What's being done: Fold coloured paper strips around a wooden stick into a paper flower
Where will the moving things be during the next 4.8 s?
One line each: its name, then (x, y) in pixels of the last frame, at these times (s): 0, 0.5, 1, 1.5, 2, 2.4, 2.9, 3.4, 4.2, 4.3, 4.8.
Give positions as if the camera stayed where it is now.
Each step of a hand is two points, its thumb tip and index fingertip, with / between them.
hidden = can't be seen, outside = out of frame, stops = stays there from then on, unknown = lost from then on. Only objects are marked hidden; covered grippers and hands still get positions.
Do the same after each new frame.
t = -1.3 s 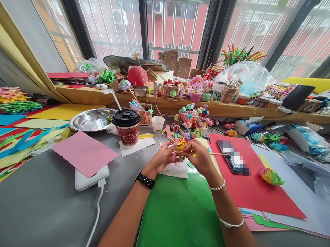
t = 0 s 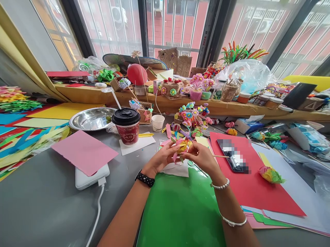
pink and yellow paper flower: (183, 146) (181, 144) (178, 148) (174, 150) stops
thin wooden stick: (204, 155) (200, 150) stops
left hand: (181, 146)/(182, 145) (179, 145)/(180, 134) (172, 138)/(175, 130) (175, 139)/(180, 134) (176, 142)/(178, 133) stops
right hand: (181, 154)/(189, 155) (181, 151)/(190, 152) (178, 156)/(187, 155) (175, 159)/(183, 158) (175, 158)/(183, 157) (175, 157)/(183, 157) (175, 156)/(182, 156) stops

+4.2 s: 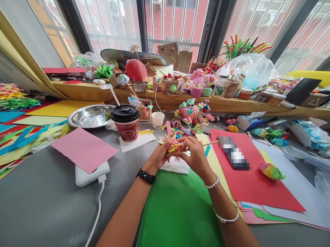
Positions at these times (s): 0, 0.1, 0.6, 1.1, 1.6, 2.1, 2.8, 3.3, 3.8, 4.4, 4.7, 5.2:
pink and yellow paper flower: (173, 147) (173, 147) (173, 146) (173, 147) (173, 146) (173, 146) (171, 146) (171, 146) (174, 152) (175, 153) (180, 148) (180, 151)
thin wooden stick: (199, 147) (199, 147) (198, 146) (199, 146) (199, 146) (199, 146) (187, 157) (190, 152) (185, 155) (188, 158) (193, 151) (195, 150)
left hand: (176, 139)/(179, 131) (176, 139)/(179, 131) (176, 139)/(178, 131) (177, 139)/(179, 130) (176, 139)/(177, 130) (176, 139)/(177, 130) (173, 136)/(180, 131) (173, 135)/(178, 132) (173, 133)/(185, 138) (176, 135)/(188, 143) (174, 137)/(184, 134) (181, 145)/(186, 146)
right hand: (175, 152)/(181, 152) (175, 152)/(181, 152) (175, 152)/(181, 152) (175, 152)/(183, 152) (175, 151)/(183, 152) (175, 151)/(183, 151) (176, 151)/(176, 152) (181, 146)/(183, 145) (172, 166)/(172, 141) (173, 163)/(173, 145) (179, 156)/(179, 139) (184, 151)/(181, 140)

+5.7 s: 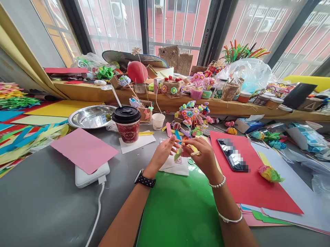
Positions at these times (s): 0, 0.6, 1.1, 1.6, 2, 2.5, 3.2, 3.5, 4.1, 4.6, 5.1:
pink and yellow paper flower: (186, 150) (185, 146) (187, 150) (188, 149) (189, 147) (188, 147) (187, 149) (188, 149) (186, 153) (186, 155) (185, 165)
thin wooden stick: (195, 153) (197, 148) (198, 149) (199, 150) (205, 150) (206, 153) (208, 155) (208, 156) (207, 156) (206, 157) (197, 155)
left hand: (175, 137)/(180, 145) (184, 146)/(185, 140) (185, 152)/(187, 147) (185, 151)/(187, 148) (187, 153)/(192, 145) (185, 150)/(190, 145) (186, 150)/(187, 149) (186, 150)/(188, 147) (186, 152)/(185, 149) (185, 153)/(187, 151) (185, 157)/(185, 154)
right hand: (184, 147)/(181, 143) (188, 144)/(188, 139) (189, 150)/(192, 148) (190, 148)/(192, 147) (193, 146)/(196, 145) (191, 148)/(194, 148) (190, 150)/(192, 151) (190, 151)/(191, 152) (188, 152)/(192, 153) (188, 153)/(190, 154) (187, 155)/(188, 155)

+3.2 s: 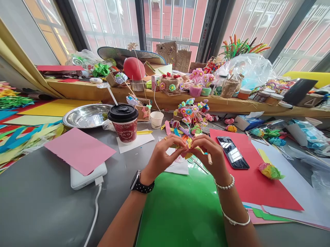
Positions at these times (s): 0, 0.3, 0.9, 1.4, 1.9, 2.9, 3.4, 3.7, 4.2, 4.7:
pink and yellow paper flower: (187, 148) (187, 148) (185, 152) (185, 154) (184, 164) (183, 168) (182, 169) (182, 169) (181, 167) (182, 164)
thin wooden stick: (208, 154) (208, 155) (207, 155) (206, 155) (196, 154) (190, 156) (186, 156) (185, 156) (186, 155) (187, 152)
left hand: (186, 149)/(186, 148) (186, 150)/(188, 146) (185, 151)/(184, 148) (184, 152)/(186, 150) (184, 156)/(184, 153) (184, 158)/(183, 155) (182, 159)/(179, 157) (182, 159)/(180, 156) (181, 158)/(179, 156) (180, 155)/(178, 155)
right hand: (190, 149)/(191, 150) (190, 150)/(190, 151) (187, 151)/(191, 152) (187, 152)/(189, 153) (187, 154)/(187, 154) (183, 157)/(187, 155) (181, 158)/(184, 156) (181, 158)/(183, 156) (181, 157)/(184, 156) (183, 155)/(185, 156)

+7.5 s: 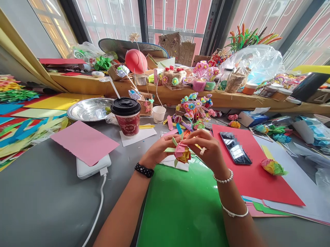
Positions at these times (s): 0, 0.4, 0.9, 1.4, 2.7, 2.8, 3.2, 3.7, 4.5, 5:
pink and yellow paper flower: (182, 152) (182, 150) (182, 147) (182, 146) (184, 146) (184, 146) (183, 147) (181, 151) (186, 141) (187, 134)
thin wooden stick: (202, 152) (201, 153) (199, 152) (199, 153) (197, 147) (197, 148) (196, 150) (194, 150) (199, 141) (206, 138)
left hand: (183, 141)/(182, 142) (182, 138)/(180, 141) (181, 135)/(179, 138) (180, 134)/(178, 136) (183, 136)/(183, 137) (183, 136)/(183, 137) (183, 137)/(182, 138) (185, 142)/(180, 146) (189, 149)/(187, 125) (184, 140)/(177, 116)
right hand: (187, 143)/(182, 143) (188, 144)/(184, 144) (188, 145)/(185, 143) (188, 143)/(185, 143) (189, 142)/(187, 142) (189, 142)/(187, 144) (188, 145)/(187, 147) (188, 147)/(179, 144) (192, 140)/(188, 134) (199, 134)/(190, 128)

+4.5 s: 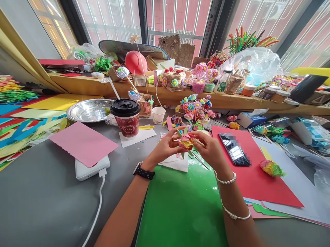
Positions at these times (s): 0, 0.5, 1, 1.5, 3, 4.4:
pink and yellow paper flower: (186, 142) (186, 135) (184, 138) (181, 136) (181, 136) (178, 139)
thin wooden stick: (199, 142) (205, 140) (205, 141) (200, 142) (197, 143) (194, 145)
left hand: (188, 150)/(186, 126) (184, 141)/(176, 117) (188, 149)/(186, 130) (188, 144)/(183, 127) (182, 145)/(180, 132) (181, 150)/(182, 130)
right hand: (191, 141)/(187, 135) (199, 135)/(189, 130) (198, 136)/(187, 134) (193, 137)/(183, 136) (194, 145)/(184, 133) (184, 144)/(181, 136)

